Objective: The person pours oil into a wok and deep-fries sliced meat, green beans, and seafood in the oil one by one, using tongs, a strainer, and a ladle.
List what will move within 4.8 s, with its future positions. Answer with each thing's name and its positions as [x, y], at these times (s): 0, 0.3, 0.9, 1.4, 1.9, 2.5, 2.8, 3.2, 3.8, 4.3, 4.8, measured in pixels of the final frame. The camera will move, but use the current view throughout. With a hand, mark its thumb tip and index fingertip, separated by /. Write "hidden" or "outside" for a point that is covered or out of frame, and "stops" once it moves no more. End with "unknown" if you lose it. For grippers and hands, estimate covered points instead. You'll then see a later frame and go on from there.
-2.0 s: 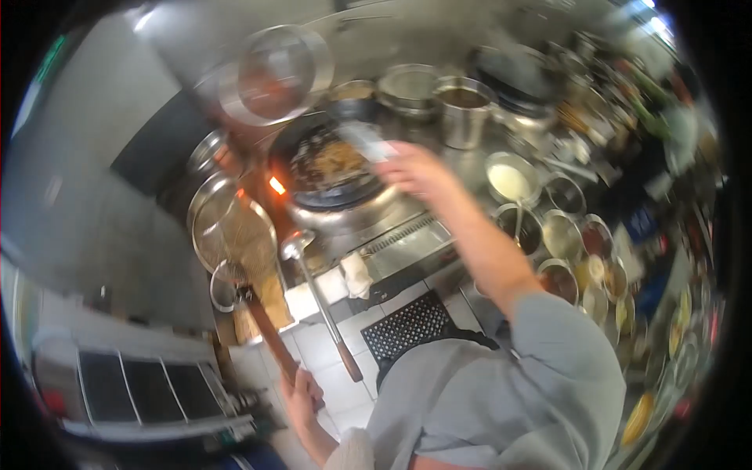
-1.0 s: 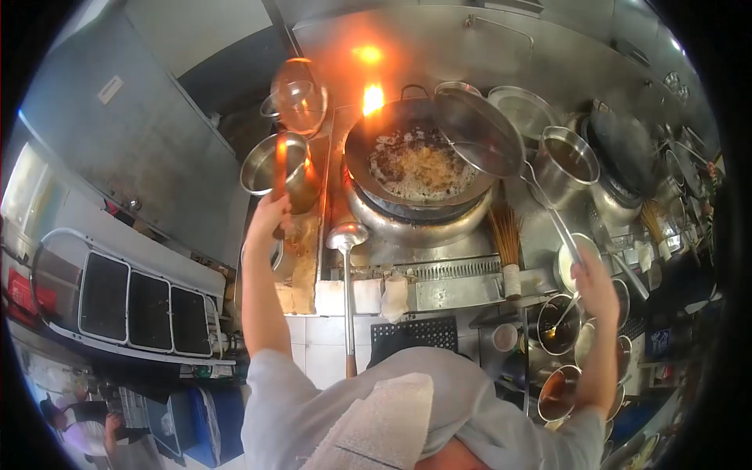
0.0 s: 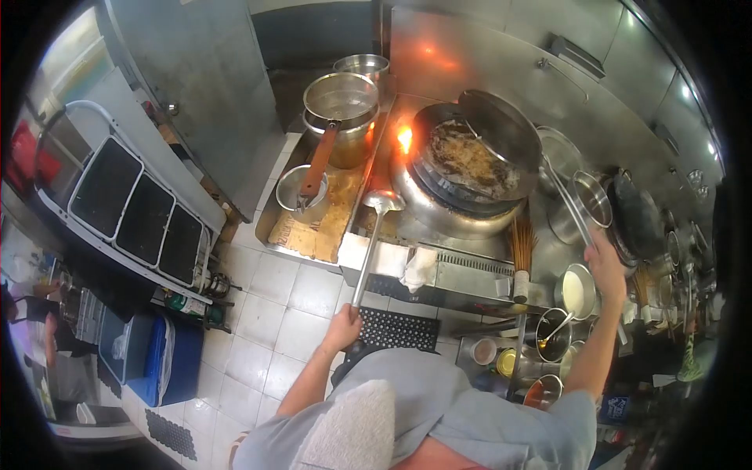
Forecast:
mesh strainer with wooden handle: [341, 100] [341, 100] [341, 100] [341, 100] [341, 100] [342, 93] [355, 55] [371, 35] [440, 98] [456, 130] [448, 116]
all-metal mesh strainer: [501, 130] [474, 147] [464, 146] [505, 136] [521, 130] [528, 116] [519, 126] [356, 93] [344, 100] stops
left hand: [363, 321]/[355, 316] [342, 310]/[336, 312] [305, 379]/[307, 384] [305, 337]/[306, 336] [295, 194]/[313, 200] [321, 163]/[334, 162] [327, 152]/[339, 149] [333, 143]/[353, 139] [406, 182]/[405, 176] [440, 178]/[439, 180] [428, 201]/[429, 196]
right hand: [594, 251]/[589, 228] [552, 236]/[548, 213] [543, 227]/[540, 208] [580, 243]/[579, 222] [557, 234]/[560, 219] [563, 217]/[563, 202] [530, 209]/[530, 201] [369, 156]/[362, 159] [442, 352]/[440, 355] [433, 433]/[429, 438] [458, 409]/[458, 410]

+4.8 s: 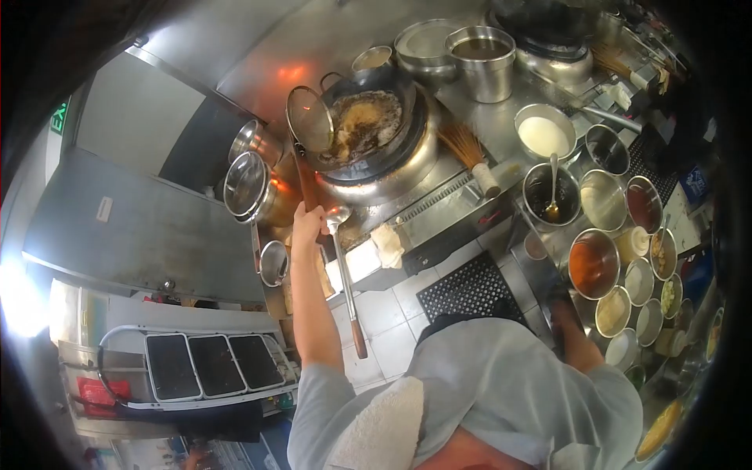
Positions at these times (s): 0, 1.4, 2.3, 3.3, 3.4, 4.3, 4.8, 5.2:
mesh strainer with wooden handle: [309, 121] [369, 111] [332, 119] [327, 120] [319, 105] [338, 106] [312, 123] hidden
long steel ladle with wooden grip: [345, 280] [466, 245] [421, 125] [341, 88] [350, 94] [351, 157] [409, 205] outside
sliced meat pieces: [358, 120] [368, 110] [334, 112] [319, 121] [308, 107] [334, 111] [370, 121] [653, 416]
left hand: [322, 209]/[318, 206] [339, 150]/[346, 151] [323, 190]/[327, 188] [328, 223]/[332, 213] [330, 221]/[331, 211] [338, 232]/[334, 226] [342, 220]/[340, 218] [399, 217]/[398, 215]
right hand: [550, 314]/[551, 315] [502, 300]/[502, 293] [432, 195]/[437, 173] [359, 132]/[358, 106] [366, 142]/[369, 113] [342, 170]/[348, 174] [425, 242]/[403, 234] outside

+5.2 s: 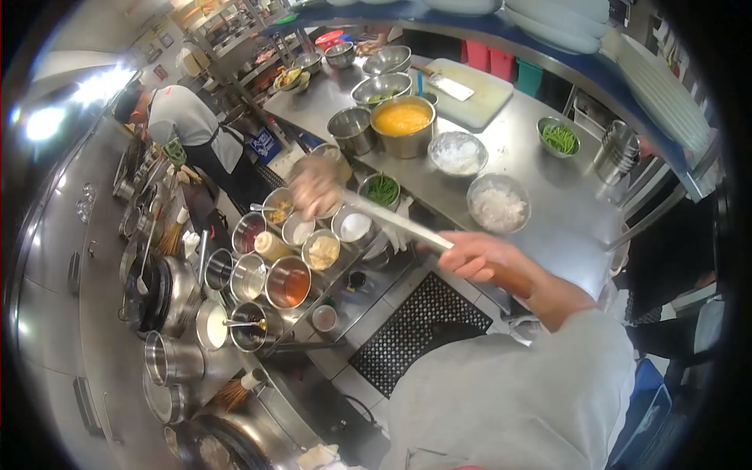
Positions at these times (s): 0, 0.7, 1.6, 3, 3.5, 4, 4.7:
long steel ladle with wooden grip: [399, 223] [460, 111] [396, 62] hidden hidden hidden outside
small steel bowl for green beans: [558, 137] [558, 137] [558, 137] [558, 137] [552, 141] [541, 146] [172, 441]
green beans: [559, 139] [559, 139] [559, 139] [559, 139] [554, 143] [547, 150] [173, 435]
sliced meat pieces: [315, 188] [422, 79] [470, 133] stops
left hand: [279, 448]/[278, 448] [276, 447]/[275, 446] outside unknown
right hand: [450, 256]/[427, 247] [477, 128]/[466, 125] [399, 75]/[396, 74] unknown

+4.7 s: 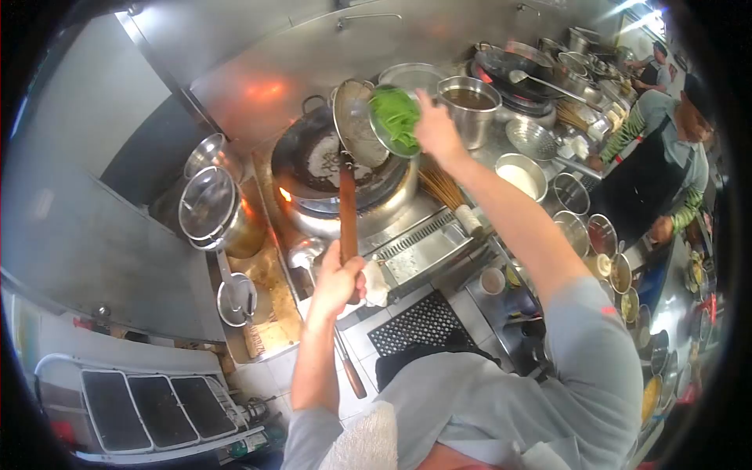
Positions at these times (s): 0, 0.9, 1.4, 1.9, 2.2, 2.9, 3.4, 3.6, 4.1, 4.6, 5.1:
mesh strainer with wooden handle: [358, 125] [312, 132] [307, 139] [302, 145] [299, 148] [312, 152] [251, 132] [263, 152] [200, 198] [206, 206] [206, 206]
all-metal mesh strainer: [208, 203] [208, 203] [208, 203] [208, 203] [208, 203] [194, 180] [345, 82] [358, 136] [353, 82] [351, 136] [324, 118]
small steel bowl for green beans: [397, 121] [536, 324] outside outside stops
green beans: [396, 117] [354, 154] [354, 154] [354, 154] [354, 154] [354, 154] [354, 154] [354, 154] [354, 154] [338, 158] [328, 172]
left hand: [363, 260]/[357, 253] [308, 266]/[304, 255] [384, 251]/[376, 258] [344, 267]/[336, 270] [339, 271]/[332, 268] [353, 266]/[357, 257] [264, 207]/[256, 204] [264, 202]/[261, 205] [231, 288]/[235, 281] [192, 316]/[210, 294] [417, 335]/[414, 326]
right hand: [427, 124]/[423, 92] [544, 353]/[550, 333] outside outside [608, 369]/[611, 352] [224, 244]/[221, 241] [471, 135]/[456, 117] [508, 147]/[485, 131] [462, 116]/[451, 102] [433, 157]/[431, 158] [445, 156]/[430, 136]

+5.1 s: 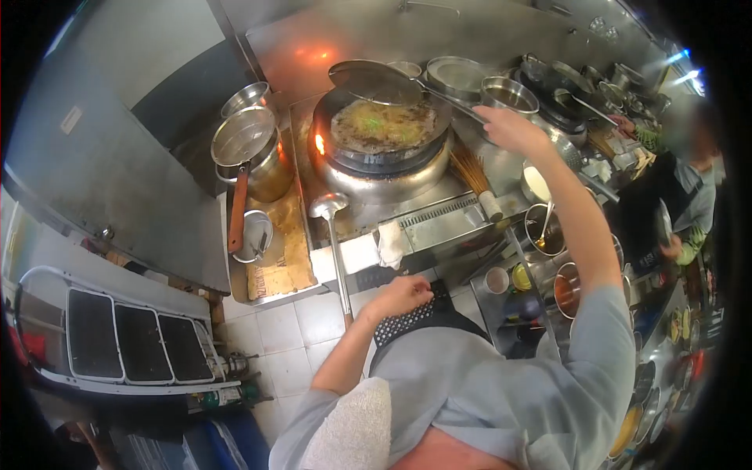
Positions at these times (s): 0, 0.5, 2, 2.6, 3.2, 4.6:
all-metal mesh strainer: [376, 83] [368, 83] [377, 120] [377, 120] [377, 120] [368, 118]
left hand: [430, 296]/[427, 287] [402, 332]/[397, 342] [557, 392]/[550, 392] [544, 410]/[550, 405] [448, 343]/[452, 331] [362, 322]/[359, 327]
right hand: [489, 129]/[478, 110] [461, 128]/[450, 112] [570, 403]/[563, 392] [561, 397]/[549, 396] [491, 362]/[494, 362] [467, 140]/[457, 126]

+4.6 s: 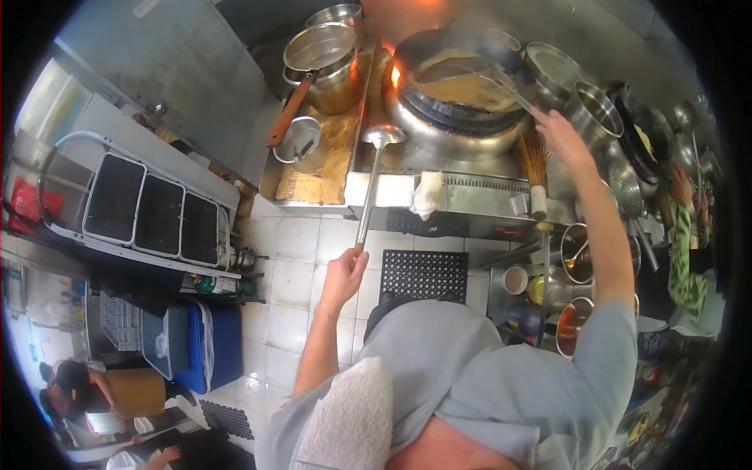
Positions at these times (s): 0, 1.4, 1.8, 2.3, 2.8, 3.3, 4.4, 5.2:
all-metal mesh strainer: [452, 70] [483, 75] [462, 64] [471, 75] stops
long steel ladle with wooden grip: [370, 197] [362, 191] [350, 187] [366, 122] [567, 98] [564, 89] [574, 168] [474, 192]
left hand: [365, 256]/[361, 260] [368, 257]/[361, 261] [357, 256]/[350, 261] [404, 231]/[409, 222] [442, 255]/[434, 255] [384, 316]/[376, 314] [397, 263]/[392, 261] [379, 333]/[375, 333]
right hand: [540, 128]/[534, 109] [526, 128]/[527, 111] [518, 140]/[518, 123] [389, 262]/[389, 251] [590, 150]/[581, 137] [562, 86]/[563, 92] [599, 185]/[584, 178] [519, 204]/[495, 204]

